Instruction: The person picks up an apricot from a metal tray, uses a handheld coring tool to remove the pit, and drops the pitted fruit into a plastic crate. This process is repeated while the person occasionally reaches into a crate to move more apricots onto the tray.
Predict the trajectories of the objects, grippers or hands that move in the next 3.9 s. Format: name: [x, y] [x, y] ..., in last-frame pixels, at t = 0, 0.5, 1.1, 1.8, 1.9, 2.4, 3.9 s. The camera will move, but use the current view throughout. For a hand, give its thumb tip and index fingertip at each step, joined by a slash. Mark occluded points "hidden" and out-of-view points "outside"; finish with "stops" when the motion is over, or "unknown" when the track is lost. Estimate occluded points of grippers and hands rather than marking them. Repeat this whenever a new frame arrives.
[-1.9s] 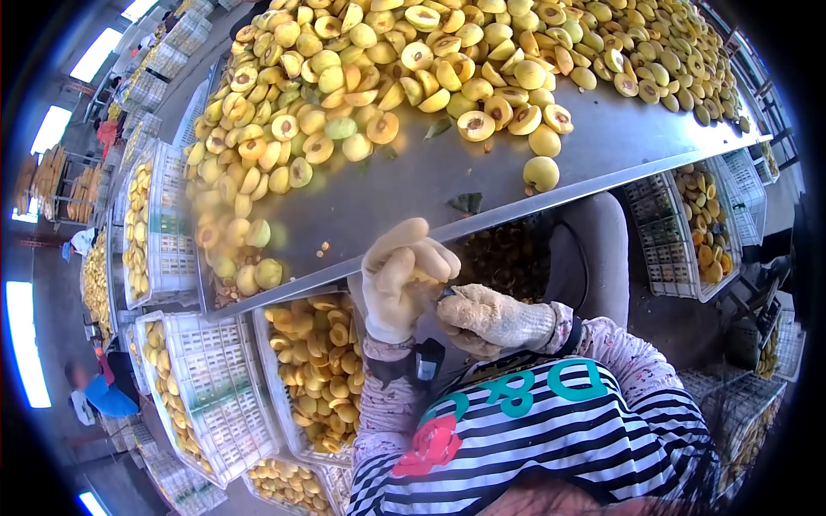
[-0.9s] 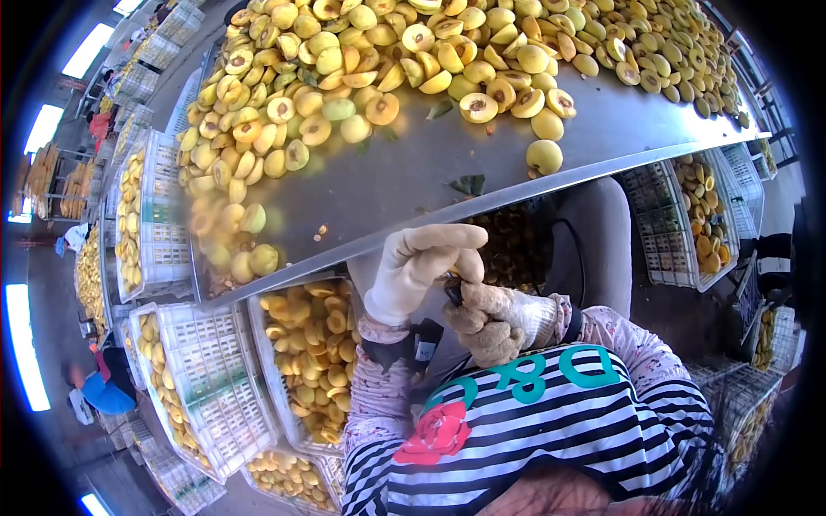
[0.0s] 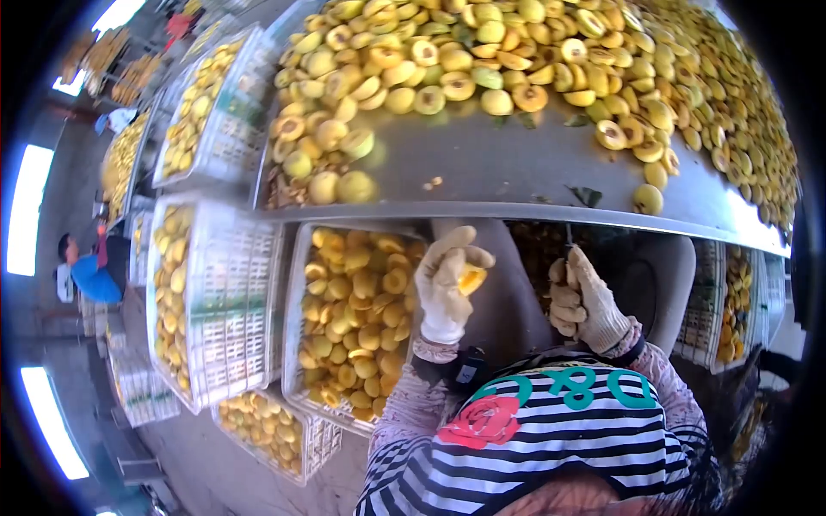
coring tool: [569, 248] [541, 264] [548, 252] [710, 120] [697, 104] [651, 107] [595, 276]
left hand: [449, 251]/[461, 233] [293, 351]/[286, 348] [331, 342]/[317, 341] [388, 49]/[365, 55] [398, 51]/[369, 55] [525, 95]/[505, 63] [572, 233]/[572, 220]
right hand: [579, 247]/[564, 279] [526, 288]/[533, 288] [526, 282]/[531, 280] [701, 123]/[700, 128] [686, 106]/[688, 117] [646, 102]/[635, 117] [593, 278]/[582, 292]

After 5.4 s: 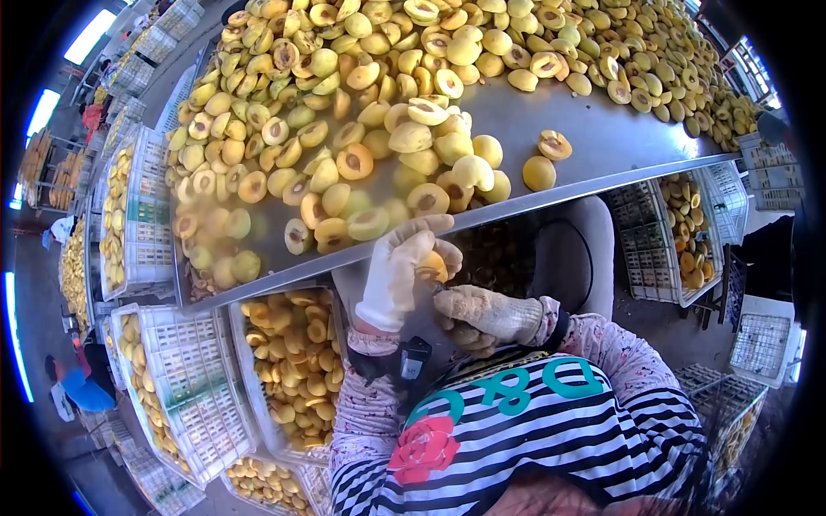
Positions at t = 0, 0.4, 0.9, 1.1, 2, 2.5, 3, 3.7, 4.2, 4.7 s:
coring tool: [440, 293] [431, 298] [437, 268] [433, 295] [457, 261] [431, 299] [440, 299] [441, 310] [437, 305] [436, 304]
apricot half: [431, 267] [415, 263] [338, 321] hidden hidden hidden hidden hidden hidden hidden
apricot half: [332, 233] [332, 233] [332, 233] [332, 233] [435, 250] [409, 281] [417, 279] [421, 292] [417, 285] [421, 280]
left hand: [426, 232]/[446, 226] [393, 228]/[415, 208] [313, 307]/[319, 291] [289, 298]/[278, 278] [401, 245]/[423, 224] [372, 260]/[405, 254] [388, 250]/[422, 246] [393, 252]/[429, 265] [410, 260]/[431, 267] [408, 245]/[428, 237]
right hand: [438, 296]/[455, 325] [450, 275]/[455, 325] [448, 276]/[451, 310] [428, 313]/[436, 326] [450, 278]/[454, 298] [420, 317]/[419, 318] [434, 313]/[434, 329] [430, 329]/[425, 320] [423, 325]/[426, 322] [425, 318]/[424, 333]

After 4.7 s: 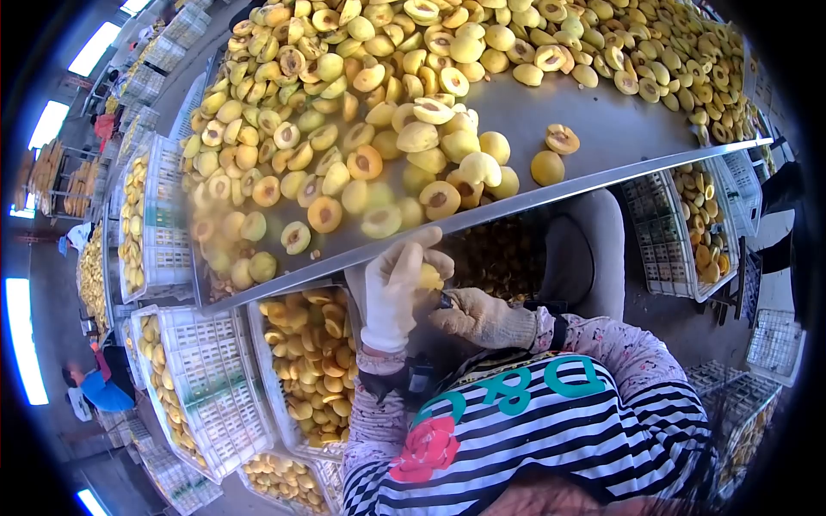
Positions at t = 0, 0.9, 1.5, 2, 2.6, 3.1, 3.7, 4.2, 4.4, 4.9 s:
coring tool: [444, 301] [433, 302] [433, 316] [464, 317] [461, 242] [406, 284] [437, 152] [434, 227] [510, 230] [465, 253]
greenish apricot half: [381, 219] [381, 219] [381, 219] [381, 219] [381, 219] [381, 219] [381, 219] [381, 219] [382, 221] [434, 233]
left hand: [414, 243]/[435, 235] [400, 254]/[414, 233] [410, 268]/[426, 241] [400, 242]/[411, 213] [435, 268]/[424, 244] [288, 366]/[279, 360] [499, 324]/[503, 271] [539, 315]/[535, 301] [389, 224]/[370, 218] [405, 223]/[435, 203]
right hand: [433, 314]/[433, 329] [432, 305]/[450, 334] [440, 310]/[460, 346] [482, 315]/[496, 349] [447, 261]/[443, 250] [401, 304]/[408, 316] [459, 138]/[439, 181] [427, 242]/[433, 221] [505, 251]/[489, 247] [458, 267]/[456, 276]

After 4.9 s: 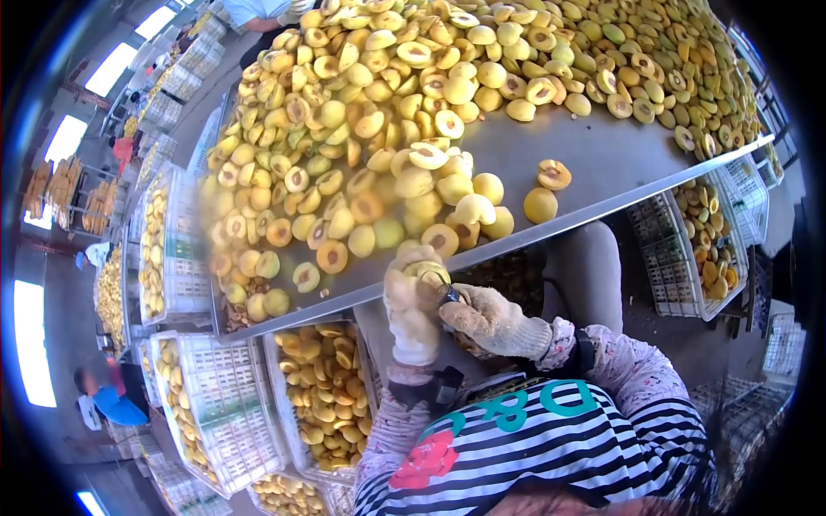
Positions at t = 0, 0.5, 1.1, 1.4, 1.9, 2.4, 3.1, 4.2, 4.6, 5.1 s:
coring tool: [452, 295] [428, 316] [441, 323] [445, 311] [434, 324] [454, 351] [408, 306] [411, 318] [440, 305] [442, 309]
greenish apricot half: [427, 276] [412, 289] [437, 298] [439, 288] [443, 298] [419, 289] hidden hidden hidden hidden
pale apricot half: [306, 276] [306, 276] [306, 276] [306, 276] [306, 276] [306, 276] [306, 276] [388, 301] [423, 289] [420, 293]
left hand: [395, 271]/[424, 251] [374, 289]/[399, 278] [418, 284]/[442, 263] [421, 262]/[435, 232] [421, 272]/[436, 249] [387, 265]/[394, 242] [410, 350]/[386, 314] [367, 287]/[378, 278] [393, 274]/[409, 269] [384, 274]/[412, 269]
right hand: [443, 310]/[445, 317] [418, 339]/[413, 341] [438, 338]/[454, 356] [444, 319]/[460, 346] [447, 317]/[455, 357] [457, 354]/[466, 371] [400, 329]/[404, 326] [408, 340]/[406, 340] [429, 320]/[424, 317] [430, 322]/[431, 333]

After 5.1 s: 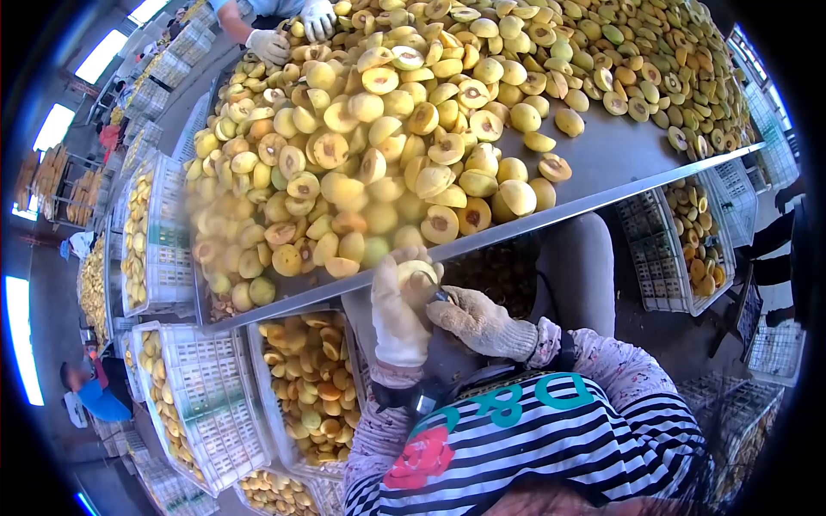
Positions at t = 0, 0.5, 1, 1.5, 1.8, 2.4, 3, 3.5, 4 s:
coring tool: [440, 295] [440, 296] [442, 296] [441, 307] [423, 318] [475, 306] [619, 221] [582, 287] [428, 302]
pale apricot half: [417, 279] [416, 278] [421, 276] [430, 285] [415, 297] [431, 279] hidden hidden hidden
apricot half: [342, 267] [342, 267] [342, 267] [342, 267] [342, 267] [342, 267] [342, 267] [327, 281] [406, 289]
left hand: [380, 258]/[409, 253] [401, 262]/[419, 252] [386, 260]/[416, 256] [396, 249]/[430, 271] [384, 257]/[413, 293] [399, 248]/[423, 259] [306, 320]/[297, 313] [334, 283]/[321, 264] [370, 272]/[392, 264]
right hand: [429, 309]/[428, 320] [430, 310]/[432, 326] [429, 311]/[422, 317] [435, 318]/[447, 337] [433, 305]/[446, 345] [492, 286]/[502, 336] [638, 258]/[603, 265] [551, 323]/[561, 287] [417, 318]/[421, 321]

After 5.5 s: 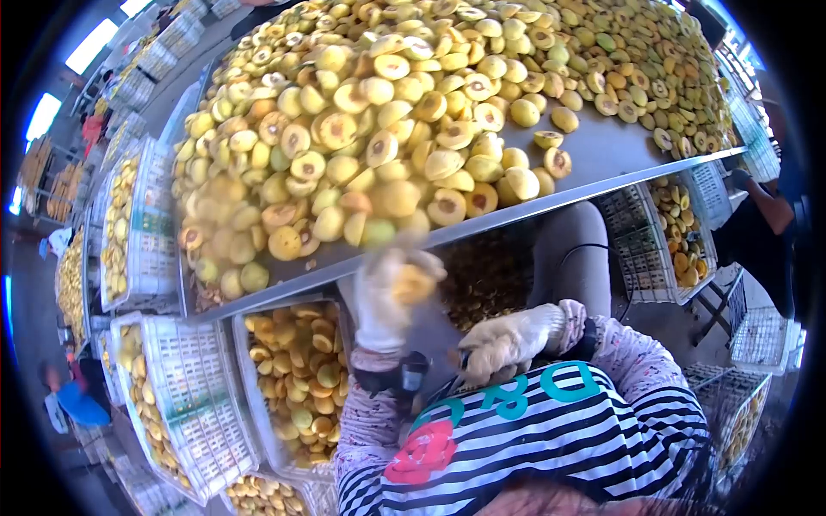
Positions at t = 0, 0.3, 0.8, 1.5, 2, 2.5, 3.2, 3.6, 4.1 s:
coring tool: [462, 360] [463, 262] [490, 251] [459, 273] [447, 278] [469, 271] [470, 289] [458, 285] [474, 276]
apricot half: hidden hidden [348, 221] [420, 263] [427, 260] [458, 249] [461, 253] [454, 257] [479, 244]
left hand: [393, 258]/[409, 242] [312, 351]/[303, 347] [355, 233]/[342, 224] [402, 240]/[408, 233] [396, 239]/[409, 226] [429, 216]/[432, 194] [431, 218]/[441, 196] [426, 234]/[431, 210] [458, 227]/[463, 202]
right hand: [461, 349]/[480, 361] [471, 273]/[475, 305] [491, 269]/[503, 291] [456, 288]/[457, 308] [436, 291]/[435, 302] [463, 285]/[452, 296] [462, 309]/[449, 303] [450, 303]/[436, 298] [467, 293]/[453, 288]

